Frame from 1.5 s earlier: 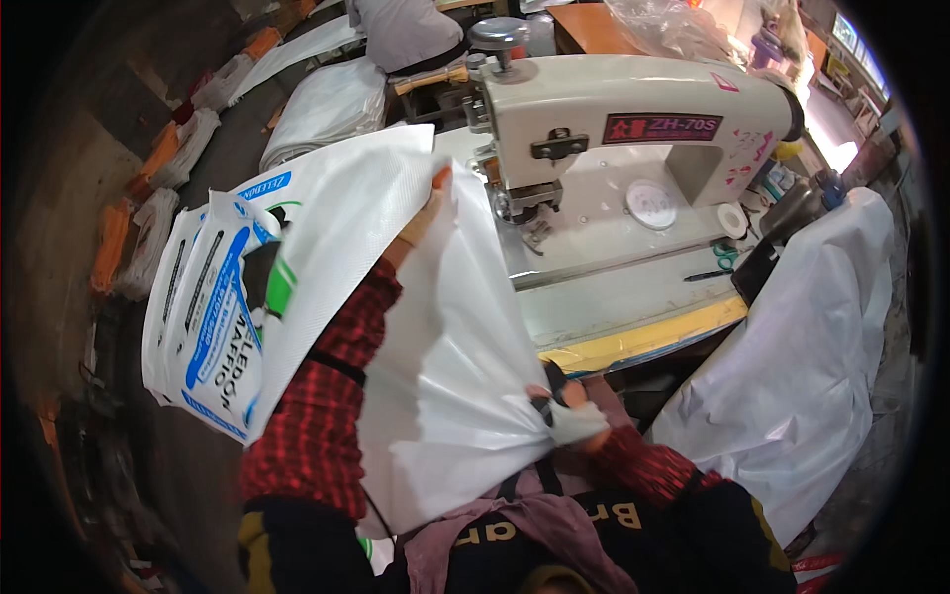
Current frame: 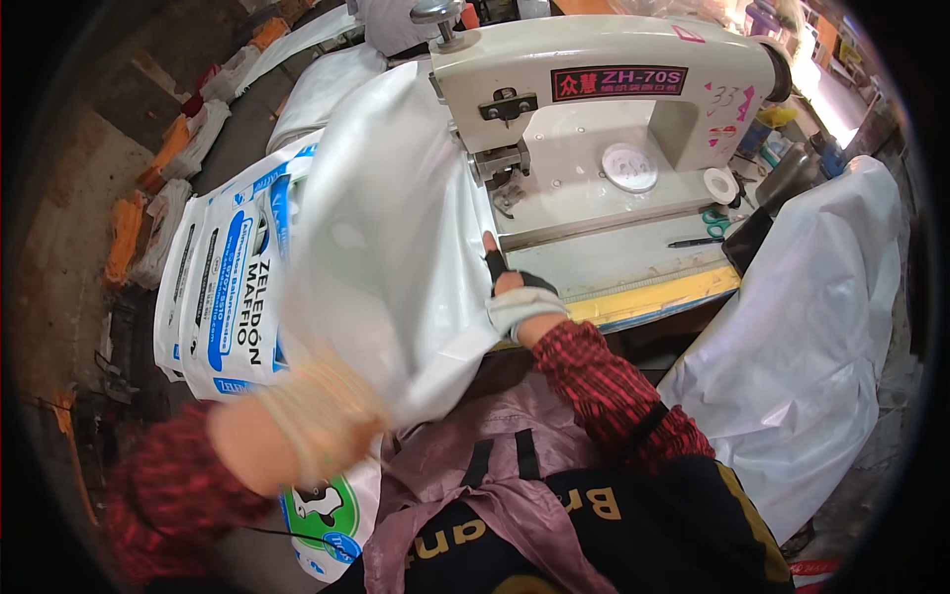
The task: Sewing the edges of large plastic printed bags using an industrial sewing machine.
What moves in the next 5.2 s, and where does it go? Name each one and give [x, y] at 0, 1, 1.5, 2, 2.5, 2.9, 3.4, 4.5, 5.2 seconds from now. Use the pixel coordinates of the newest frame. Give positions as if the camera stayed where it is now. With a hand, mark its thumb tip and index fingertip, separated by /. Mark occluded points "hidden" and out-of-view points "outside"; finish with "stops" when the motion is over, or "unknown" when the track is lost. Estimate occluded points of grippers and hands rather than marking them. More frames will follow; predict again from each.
white woven bag with cow print: [378, 260] [372, 254] [377, 237] [396, 235] [355, 272] [364, 261] [379, 249] [358, 301] [354, 272]
left hand: [360, 445]/[349, 428] [489, 444]/[481, 424] [432, 318]/[404, 305] [387, 402]/[384, 394] [407, 501]/[408, 497] [516, 454]/[514, 450] [430, 371]/[456, 342] [435, 506]/[434, 495] [515, 434]/[514, 428]
right hand: [491, 301]/[492, 263] [499, 326]/[500, 293] [502, 340]/[504, 298] [504, 339]/[512, 288] [502, 357]/[511, 307] [491, 287]/[497, 258] [511, 374]/[500, 337] [494, 318]/[496, 282] [498, 293]/[507, 248]

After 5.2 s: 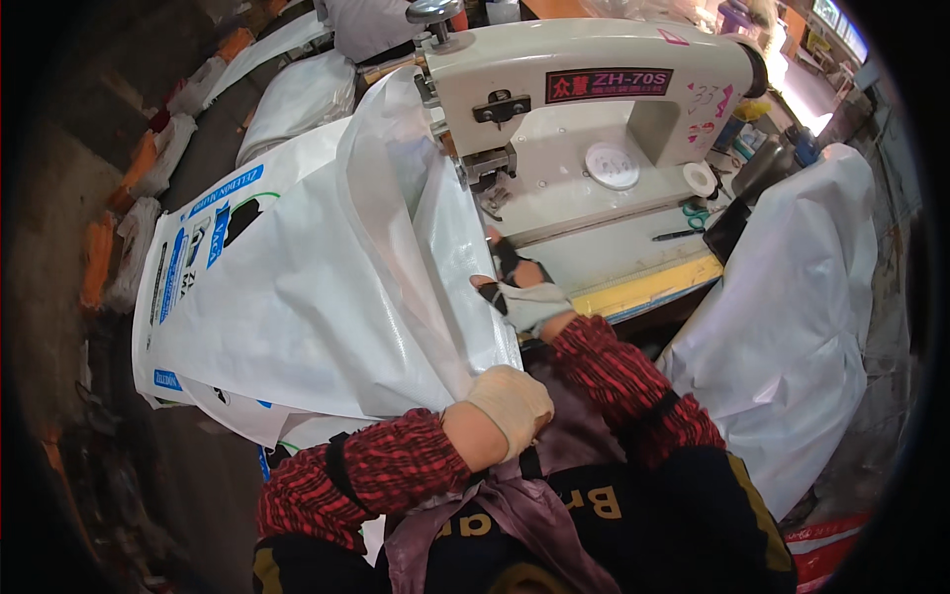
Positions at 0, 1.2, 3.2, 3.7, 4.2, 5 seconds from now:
white woven bag with cow print: [341, 282] [288, 215] [282, 493] [339, 499] [332, 498] [335, 515]
left hand: [520, 432]/[518, 426] [424, 216]/[415, 209] outside outside outside outside
right hand: [487, 294]/[493, 248] [505, 262]/[502, 272] [307, 299]/[299, 294] [394, 384]/[405, 378] [308, 391]/[306, 385] [338, 398]/[348, 404]

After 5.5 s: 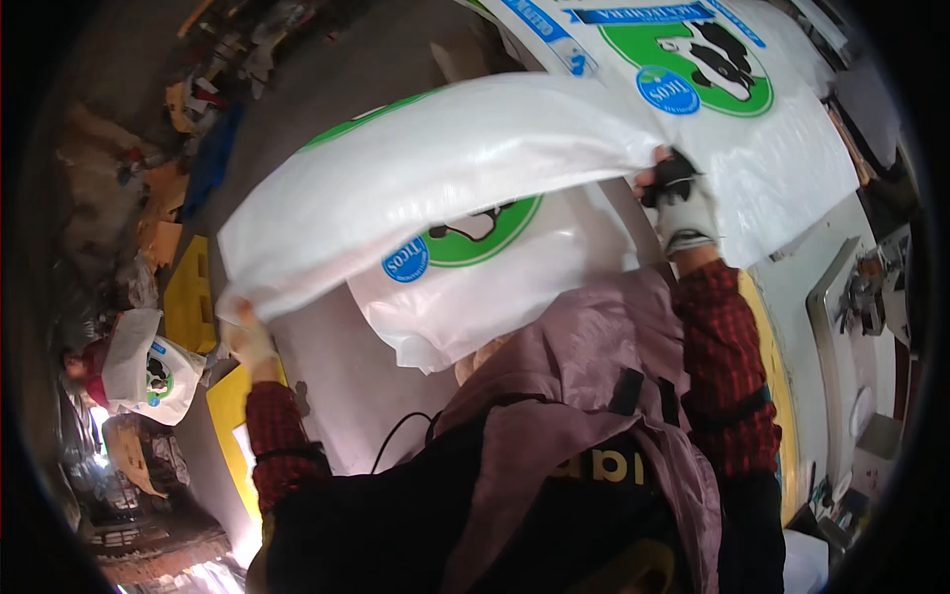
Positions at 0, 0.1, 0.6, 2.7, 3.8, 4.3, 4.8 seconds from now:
white woven bag with cow print: [438, 163] [471, 209] [487, 209] [588, 262] stops
white woven bag with cow print: [712, 89] [712, 89] [712, 89] [712, 89] [785, 163] [786, 118] [849, 209]
left hand: [242, 304]/[238, 305] [319, 329]/[313, 328] [398, 377]/[397, 358] [616, 276]/[615, 273] [766, 82]/[753, 86] outside unknown
right hand: [664, 155]/[650, 161] [641, 217]/[632, 225] [659, 270]/[664, 266] [671, 314]/[670, 323] [740, 320]/[737, 314] [801, 244]/[810, 244] [814, 347]/[825, 332]

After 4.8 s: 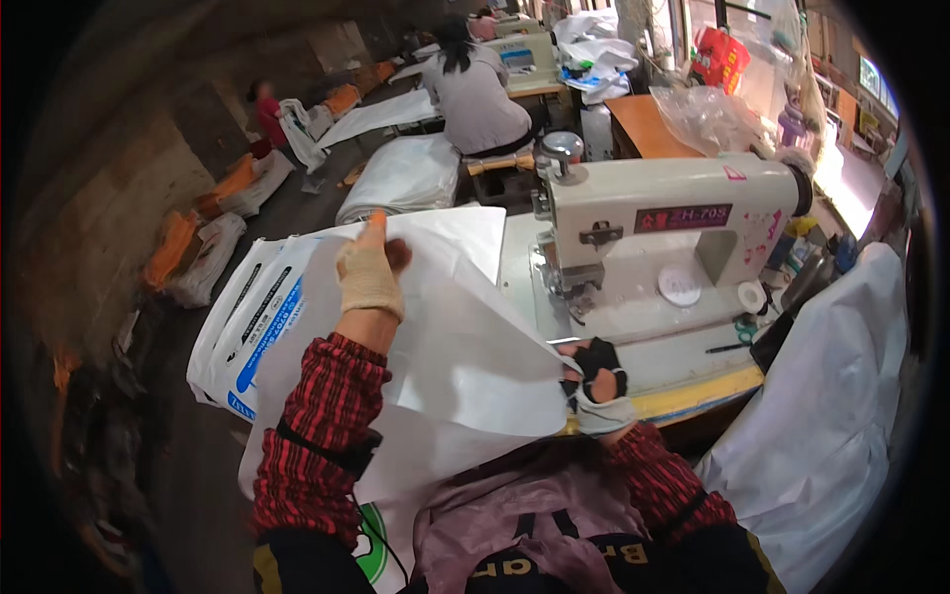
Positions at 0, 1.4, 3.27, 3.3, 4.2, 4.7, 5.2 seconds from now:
white woven bag with cow print: [423, 356] [448, 334] [436, 324] [437, 325] [471, 328] [445, 343] [444, 330]
left hand: [392, 218]/[388, 217] [455, 382]/[461, 374] [545, 504]/[541, 490] [543, 493]/[538, 478] [487, 412]/[485, 407] [569, 505]/[566, 494] [579, 449]/[574, 439]
right hand: [567, 374]/[559, 360] [559, 371]/[558, 330] [556, 390]/[563, 365] [555, 384]/[562, 360] [559, 454]/[567, 417] [552, 398]/[568, 367] [561, 362]/[574, 372]

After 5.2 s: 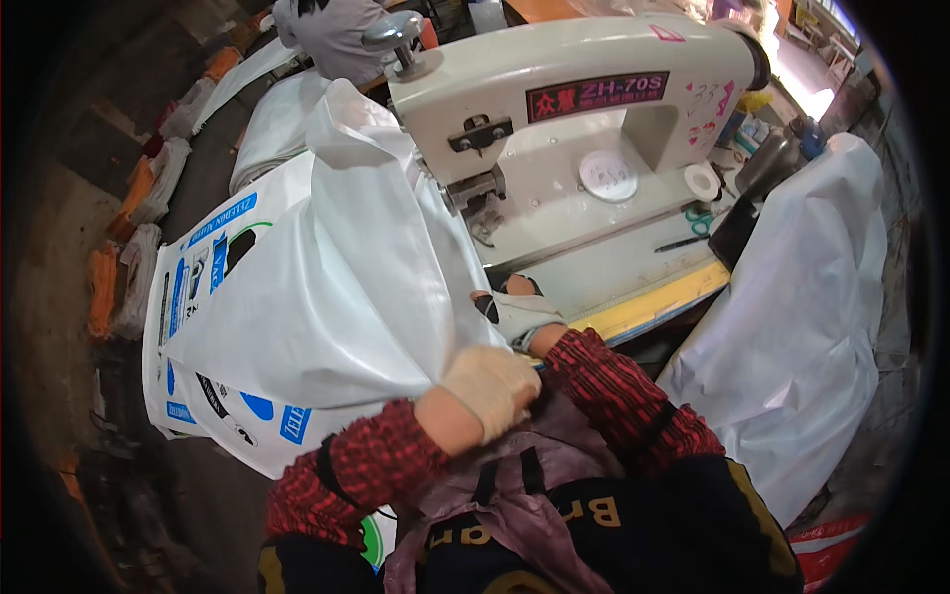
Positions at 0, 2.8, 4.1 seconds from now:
white woven bag with cow print: [341, 290] [328, 530] [307, 504]
white woven bag with cow print: [237, 230] [237, 230] [205, 316]
left hand: [519, 405]/[511, 394] outside [354, 299]/[344, 311]
right hand: [477, 297]/[499, 301] [426, 390]/[432, 373] [457, 427]/[467, 418]

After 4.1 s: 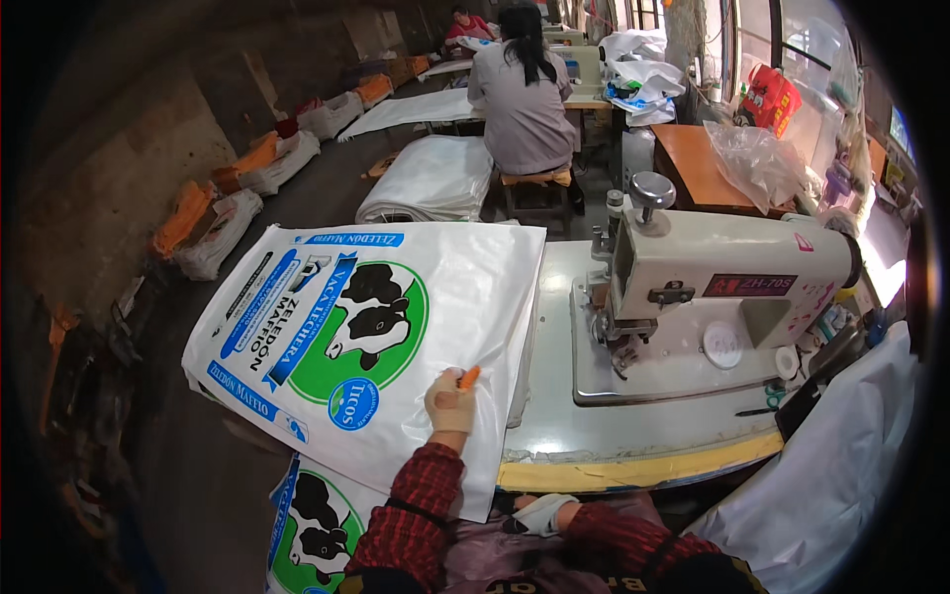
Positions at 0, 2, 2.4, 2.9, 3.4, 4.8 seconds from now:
white woven bag with cow print: [378, 334] [415, 395] [464, 420] [450, 384] [447, 382] [457, 371]
left hand: [475, 374]/[460, 380] [400, 215]/[403, 178] [571, 331]/[563, 329] [523, 378]/[513, 372] outside/[577, 590] [568, 585]/[565, 576]
right hand: [511, 517]/[519, 512] [559, 485]/[550, 469] [605, 544]/[607, 541] [586, 459]/[588, 437] [573, 464]/[576, 418] [577, 465]/[579, 444]

